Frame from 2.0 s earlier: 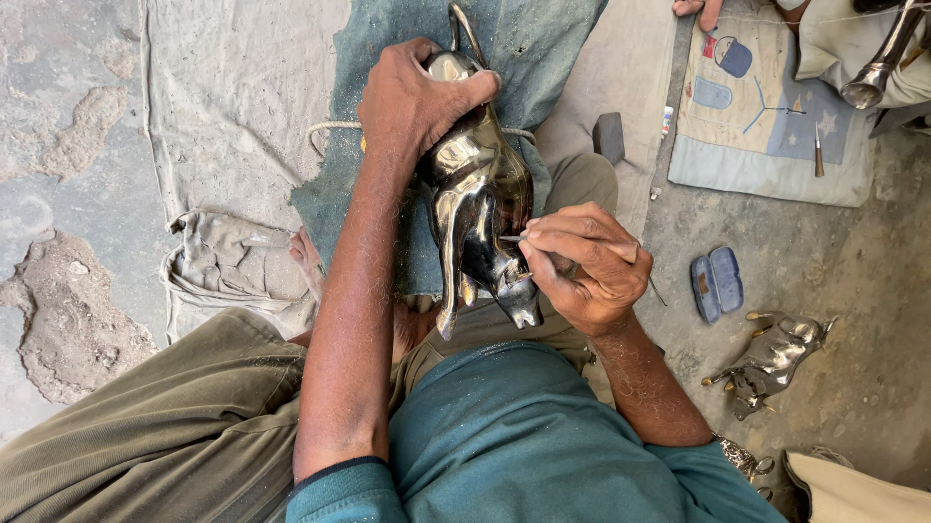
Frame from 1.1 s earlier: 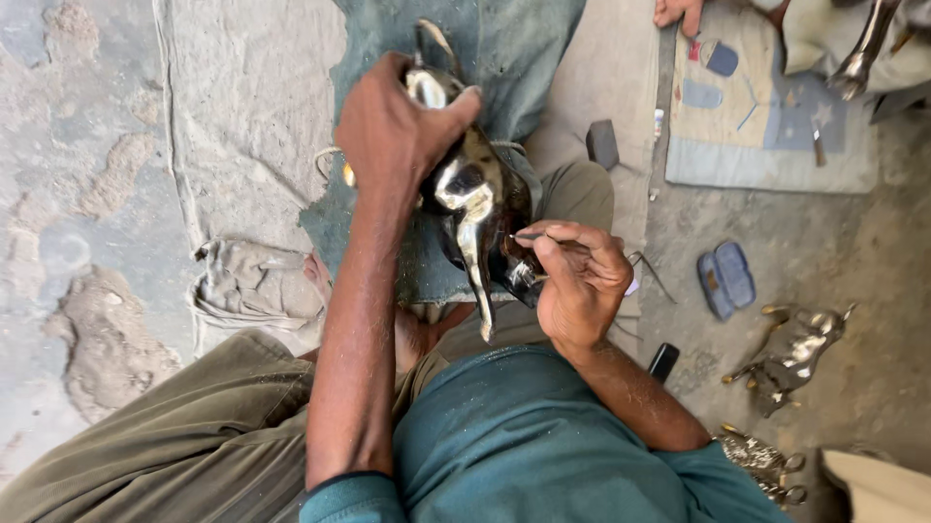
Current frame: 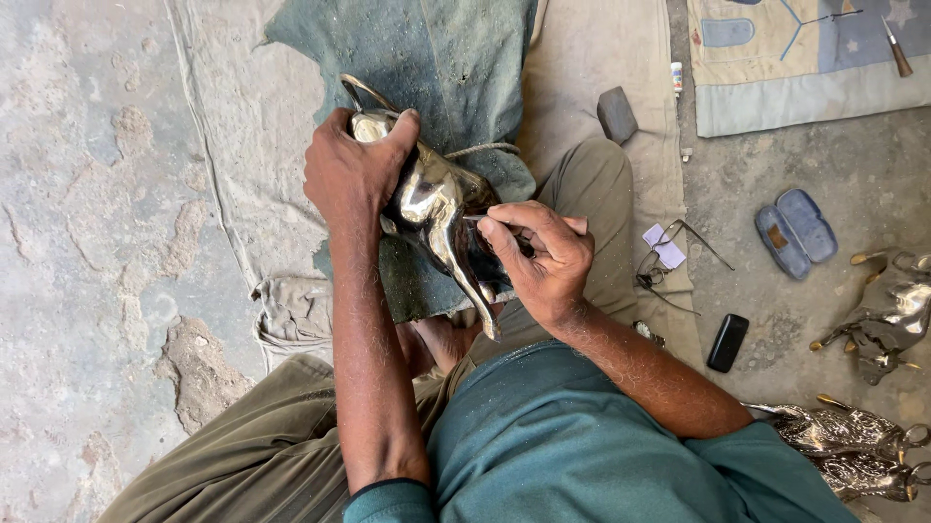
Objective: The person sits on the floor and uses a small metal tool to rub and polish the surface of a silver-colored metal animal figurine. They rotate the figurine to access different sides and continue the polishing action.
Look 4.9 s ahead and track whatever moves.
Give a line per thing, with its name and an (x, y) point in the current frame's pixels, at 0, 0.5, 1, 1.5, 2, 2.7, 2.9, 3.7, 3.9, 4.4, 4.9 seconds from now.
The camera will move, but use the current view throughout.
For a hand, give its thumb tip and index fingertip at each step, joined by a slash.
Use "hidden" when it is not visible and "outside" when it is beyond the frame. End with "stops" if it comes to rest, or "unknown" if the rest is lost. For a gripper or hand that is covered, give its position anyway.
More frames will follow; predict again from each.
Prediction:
shiny metal bull figurine: (435, 196) (434, 196) (430, 200) (430, 200) (431, 201) (433, 197) (439, 193) (443, 192) (442, 193) (447, 194) (453, 190)
thin metal tool with wooden handle: (521, 222) (520, 224) (512, 229) (511, 234) (513, 241) (509, 223) (514, 218) (509, 223) (510, 226) (513, 230) (538, 210)
left hand: (411, 120)/(360, 122) (411, 123)/(367, 128) (410, 122)/(367, 131) (408, 125)/(363, 132) (407, 127)/(362, 131) (410, 123)/(370, 132) (413, 121)/(368, 131) (415, 121)/(372, 125) (416, 121)/(373, 127) (420, 121)/(373, 127) (441, 112)/(389, 93)
right hand: (486, 223)/(495, 212) (485, 225)/(492, 212) (477, 231)/(484, 221) (476, 243)/(484, 235) (479, 254)/(484, 247) (476, 224)/(483, 211) (480, 219)/(486, 206) (475, 229)/(480, 219) (475, 233)/(481, 225) (482, 240)/(488, 235) (504, 221)/(512, 208)

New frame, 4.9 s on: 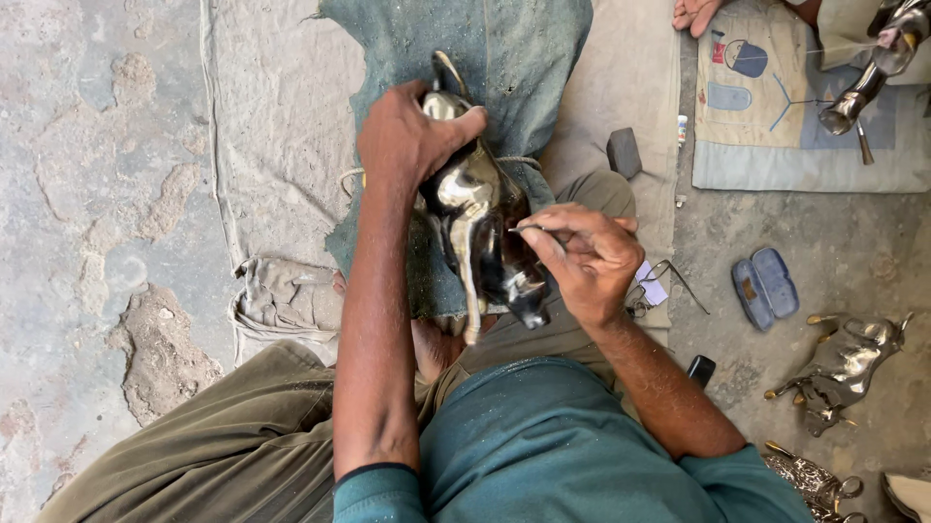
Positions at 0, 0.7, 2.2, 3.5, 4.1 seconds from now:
shiny metal bull figurine: (474, 196) (487, 202) (483, 206) (493, 235) (493, 237)
thin metal tool with wooden handle: (567, 227) (568, 203) (569, 226) (552, 215) (553, 214)
left hand: (480, 118)/(426, 89) (515, 132)/(468, 85) (510, 134)/(465, 87) (528, 177)/(497, 124) (530, 183)/(500, 129)
right hand: (531, 233)/(543, 221) (522, 218)/(531, 209) (527, 230)/(533, 227) (517, 243)/(520, 231) (517, 242)/(520, 227)

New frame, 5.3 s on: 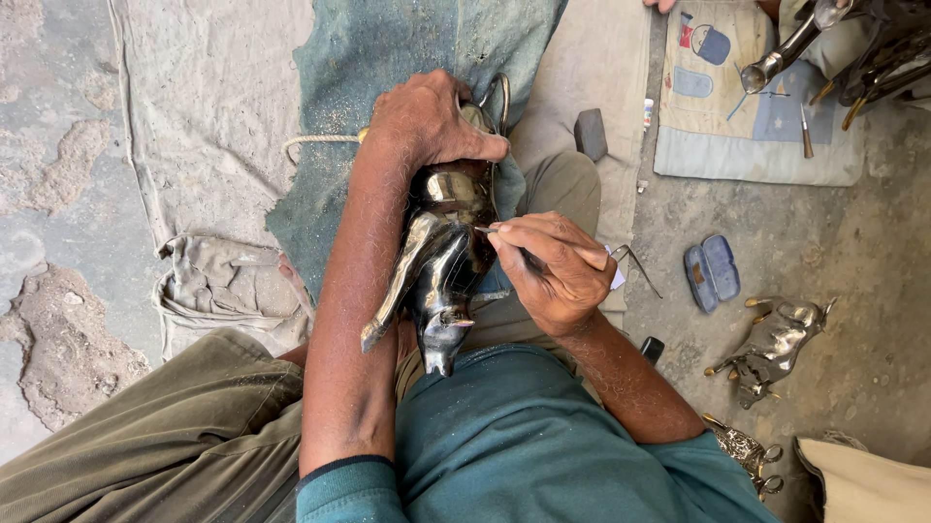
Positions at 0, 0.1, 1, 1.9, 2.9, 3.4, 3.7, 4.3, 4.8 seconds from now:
shiny metal bull figurine: (451, 218) (451, 218) (451, 217) (428, 208) (431, 200) (422, 199) (427, 202) (426, 209) (403, 200)
thin metal tool with wooden handle: (540, 244) (541, 244) (537, 262) (492, 296) (559, 257) (533, 237) (517, 230) (509, 242) (508, 232)
left hand: (494, 152)/(461, 100) (494, 155)/(461, 101) (491, 156)/(461, 103) (466, 130)/(438, 100) (405, 67)/(446, 70) (415, 71)/(440, 71) (466, 70)/(492, 92) (458, 85)/(492, 106) (376, 39)/(420, 63)
right hand: (495, 234)/(504, 228) (495, 235)/(504, 229) (495, 252)/(501, 247) (448, 314)/(478, 304) (515, 251)/(540, 233) (474, 281)/(502, 229) (483, 248)/(490, 227) (472, 256)/(486, 239) (476, 235)/(484, 218)

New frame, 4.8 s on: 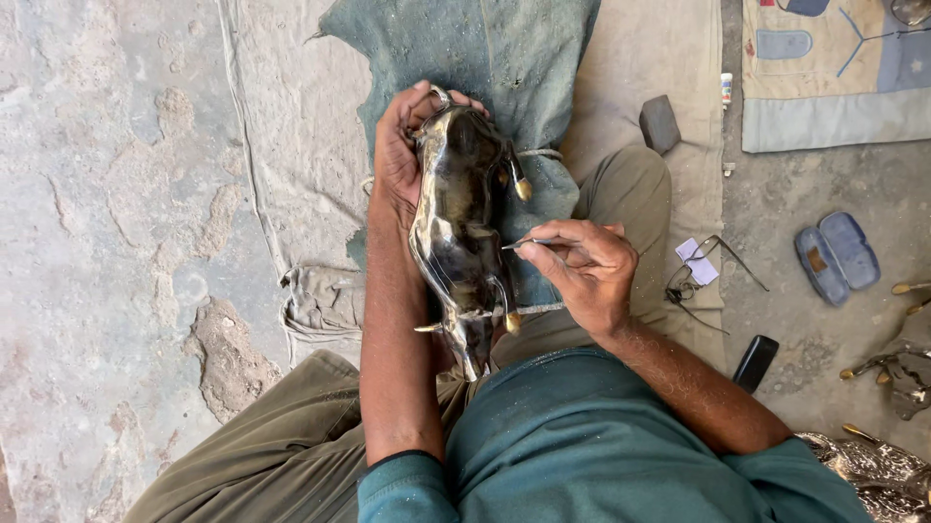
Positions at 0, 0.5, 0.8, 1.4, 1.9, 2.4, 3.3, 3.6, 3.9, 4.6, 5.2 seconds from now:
shiny metal bull figurine: (458, 222) (449, 222) (444, 223) (479, 242) (477, 225) (456, 234) (455, 236) (452, 238) (453, 239) (469, 254) (469, 266)
thin metal tool with wooden handle: (560, 241) (511, 164) (507, 159) (600, 279) (600, 231) (494, 221) (493, 223) (493, 223) (501, 227) (541, 292) (545, 317)
left hand: (418, 86)/(460, 98) (405, 117)/(427, 137) (447, 338)/(395, 293) (369, 336)/(379, 296) (371, 233)/(375, 215) (416, 227)/(414, 216) (420, 228)/(417, 216) (421, 228)/(418, 218) (419, 230)/(417, 220) (413, 282)/(406, 277) (425, 300)/(412, 294)
right hand: (529, 247)/(534, 231) (493, 180)/(507, 161) (484, 162)/(499, 160) (559, 279)/(580, 288) (564, 291)/(569, 220) (468, 248)/(459, 240) (477, 249)/(461, 242) (475, 251)/(464, 243) (479, 249)/(468, 247) (503, 295)/(498, 292) (504, 309)/(497, 309)

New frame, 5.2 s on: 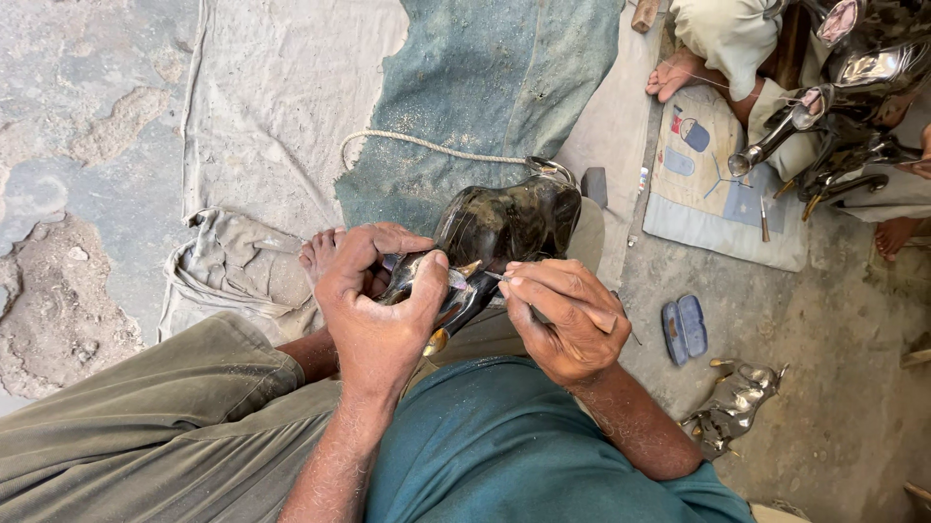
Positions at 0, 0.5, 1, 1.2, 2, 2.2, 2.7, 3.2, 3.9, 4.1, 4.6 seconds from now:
shiny metal bull figurine: (492, 235) (489, 235) (487, 236) (484, 231) (472, 233) (471, 234) (473, 233) (487, 233) (488, 233) (487, 234) (473, 246)
thin metal tool with wooden handle: (553, 296) (552, 296) (552, 303) (548, 291) (531, 234) (530, 235) (534, 236) (561, 271) (559, 282) (558, 286) (586, 268)
left hand: (435, 259)/(424, 249) (435, 260)/(423, 250) (434, 258)/(424, 251) (422, 250)/(414, 243) (426, 247)/(418, 230) (427, 247)/(419, 230) (426, 247)/(418, 230) (436, 254)/(425, 239) (437, 255)/(427, 240) (436, 252)/(425, 239) (397, 283)/(387, 266)
right hand: (505, 287)/(516, 278) (505, 288)/(515, 279) (507, 299)/(515, 294) (506, 283)/(514, 279) (504, 268)/(489, 242) (499, 264)/(486, 243) (501, 268)/(495, 252) (515, 278)/(522, 265) (514, 280)/(521, 271) (512, 284)/(520, 274) (579, 266)/(585, 255)

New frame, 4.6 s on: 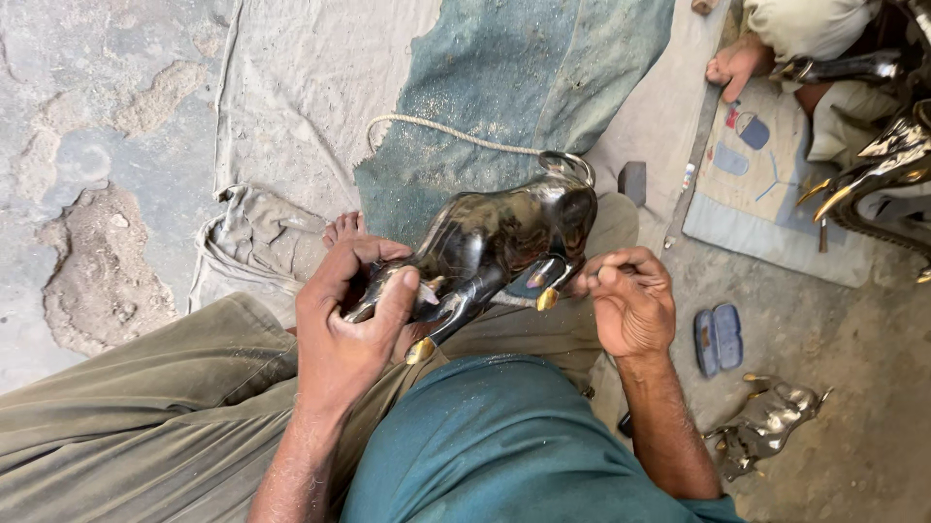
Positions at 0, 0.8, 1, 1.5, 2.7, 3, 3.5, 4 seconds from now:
shiny metal bull figurine: (492, 243) (530, 194) (526, 193) (508, 189) (501, 187) (492, 189) (473, 198) (480, 195)
thin metal tool with wooden handle: (614, 272) (642, 188) (607, 252) (584, 269) (576, 287) (575, 253) (566, 250) (574, 248)
left hand: (410, 276)/(402, 257) (513, 304)/(473, 245) (502, 295)/(460, 236) (482, 287)/(445, 243) (474, 290)/(439, 246) (459, 288)/(428, 251) (437, 299)/(415, 267) (453, 298)/(431, 265)
right hand: (607, 268)/(614, 258) (615, 189)/(624, 176) (564, 255)/(579, 240) (545, 261)/(560, 257) (534, 280)/(553, 279) (538, 251)/(556, 239) (527, 245)/(536, 238) (532, 243)/(543, 236)

